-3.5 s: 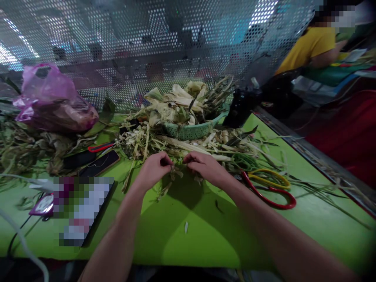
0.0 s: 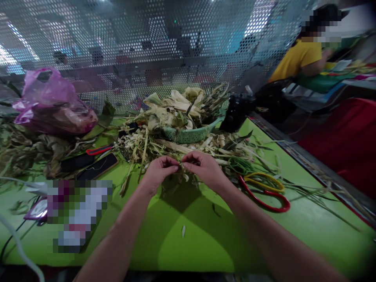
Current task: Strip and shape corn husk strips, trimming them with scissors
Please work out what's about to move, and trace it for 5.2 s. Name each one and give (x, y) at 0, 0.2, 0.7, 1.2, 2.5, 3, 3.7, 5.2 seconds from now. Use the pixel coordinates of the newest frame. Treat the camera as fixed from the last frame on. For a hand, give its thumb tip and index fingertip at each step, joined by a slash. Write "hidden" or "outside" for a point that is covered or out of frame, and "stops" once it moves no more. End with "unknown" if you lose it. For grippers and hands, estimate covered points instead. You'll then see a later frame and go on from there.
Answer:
left hand: (179, 169)/(178, 164) (179, 170)/(178, 164) (174, 169)/(180, 162) (176, 168)/(180, 165) (178, 168)/(178, 165) (173, 166)/(174, 167) (171, 168)/(174, 169) (175, 157)/(176, 157)
right hand: (184, 164)/(181, 162) (182, 167)/(180, 166) (187, 169)/(185, 170) (185, 167)/(184, 168) (185, 171)/(183, 170) (192, 161)/(192, 160) (191, 159)/(197, 165) (182, 162)/(186, 161)

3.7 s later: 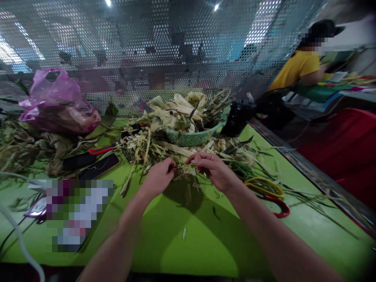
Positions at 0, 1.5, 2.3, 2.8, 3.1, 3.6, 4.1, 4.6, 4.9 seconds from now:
small corn husk strip bundle: (183, 171) (182, 165) (184, 167) (186, 167) (189, 165) (186, 165) (184, 164) (186, 163) (186, 161)
left hand: (173, 170)/(176, 171) (178, 159)/(178, 160) (185, 165)/(185, 166) (186, 170)/(185, 168) (188, 167)/(186, 166) (185, 165)/(188, 169) (182, 162)/(184, 165) (184, 164)/(179, 162) (184, 163)/(186, 165)
right hand: (193, 162)/(199, 167) (184, 164)/(188, 163) (185, 162)/(189, 162) (188, 159)/(194, 166) (191, 157)/(195, 161) (189, 159)/(194, 167) (187, 161)/(189, 161) (188, 161)/(189, 160) (190, 159)/(191, 159)

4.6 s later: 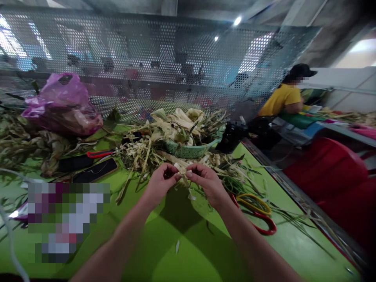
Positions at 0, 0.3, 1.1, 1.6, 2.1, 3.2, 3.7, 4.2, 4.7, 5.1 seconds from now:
small corn husk strip bundle: (184, 174) (184, 172) (184, 177) (181, 178) (181, 180) (174, 177) (172, 179) (167, 173) (173, 175) (178, 179)
scissors with red and yellow handles: (241, 202) (241, 202) (241, 202) (241, 202) (241, 202) (241, 202) (240, 205) (239, 215) (237, 232) (214, 217)
left hand: (182, 175)/(177, 173) (182, 174)/(184, 176) (183, 180)/(184, 179) (183, 179)/(182, 173) (181, 176)/(180, 175) (176, 171)/(176, 171) (171, 168)/(170, 166) (168, 166)/(169, 164) (171, 167)/(170, 165) (176, 171)/(174, 168)
right hand: (187, 173)/(187, 171) (188, 170)/(189, 171) (188, 170)/(190, 173) (183, 176)/(182, 174) (185, 175)/(185, 174) (228, 166)/(225, 163) (260, 220)/(248, 203) unknown

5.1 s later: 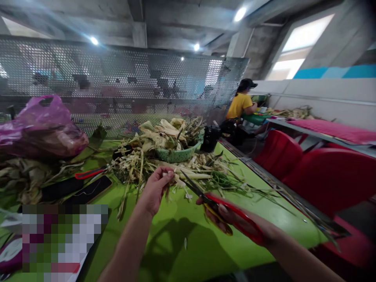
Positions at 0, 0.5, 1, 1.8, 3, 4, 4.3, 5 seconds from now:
small corn husk strip bundle: (176, 179) (180, 183) (180, 183) (179, 181) (181, 182) (177, 176) (182, 178) (183, 181)
scissors with red and yellow handles: (210, 201) (210, 198) (211, 198) (211, 192) (210, 179) (185, 166) (190, 166) (195, 163)
left hand: (174, 173)/(171, 171) (181, 177)/(175, 166) (183, 178)/(178, 164) (181, 177)/(178, 175) (182, 178)/(180, 176) (180, 176)/(178, 176) (181, 178)/(181, 176) (179, 175)/(177, 169)
right hand: (217, 208)/(199, 201) (214, 199)/(196, 200) (213, 199)/(197, 201) (208, 210)/(200, 186) (201, 189)/(200, 178) (180, 178)/(180, 165) (183, 178)/(185, 166) (187, 175)/(189, 163)

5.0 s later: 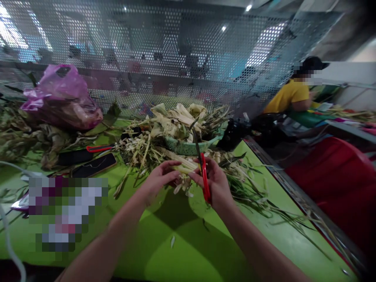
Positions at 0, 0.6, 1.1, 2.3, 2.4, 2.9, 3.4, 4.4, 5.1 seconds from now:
small corn husk strip bundle: (184, 179) (191, 177) (188, 176) (160, 163) (161, 163) (160, 163) (160, 163) (163, 166) (164, 167)
scissors with red and yellow handles: (203, 163) (220, 161) (209, 165) (191, 177) (191, 177) (191, 177) (193, 174) (189, 177) (188, 179)
left hand: (180, 172)/(180, 163) (187, 212)/(193, 165) (188, 177)/(187, 177) (160, 160)/(161, 161) (160, 160)/(161, 161) (160, 160)/(160, 162) (157, 161)/(154, 157) (161, 163)/(160, 163) (164, 166)/(161, 167)
right hand: (190, 174)/(197, 160) (205, 166)/(212, 157) (194, 171)/(201, 161) (186, 186)/(185, 181) (187, 187)/(184, 182) (186, 189)/(186, 185) (187, 184)/(189, 182) (185, 185)/(181, 178) (182, 186)/(180, 181)

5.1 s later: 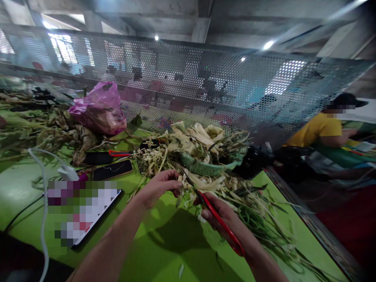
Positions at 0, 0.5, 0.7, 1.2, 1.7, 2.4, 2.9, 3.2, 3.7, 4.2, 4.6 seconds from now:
small corn husk strip bundle: (183, 185) (183, 185) (183, 185) (183, 186) (179, 180) (187, 188) (195, 198) (197, 193) (196, 193) (199, 198) (200, 198)
scissors with red and yellow handles: (207, 202) (206, 202) (207, 202) (207, 202) (214, 196) (200, 217) stops
left hand: (184, 184)/(180, 184) (182, 183)/(180, 183) (183, 184)/(180, 182) (183, 184)/(180, 183) (180, 176)/(178, 175) (187, 189)/(184, 186) (198, 199)/(194, 195) (195, 188)/(196, 189) (198, 192)/(195, 187) (202, 202)/(200, 197) (203, 201)/(199, 199)
right hand: (200, 209)/(195, 202) (201, 210)/(194, 197) (201, 209)/(195, 200) (200, 208)/(196, 205) (207, 196)/(203, 198) (210, 200)/(204, 192) (203, 200)/(200, 200) (207, 197)/(204, 195) (202, 201)/(200, 199) (208, 196)/(204, 194) (207, 197)/(206, 199)

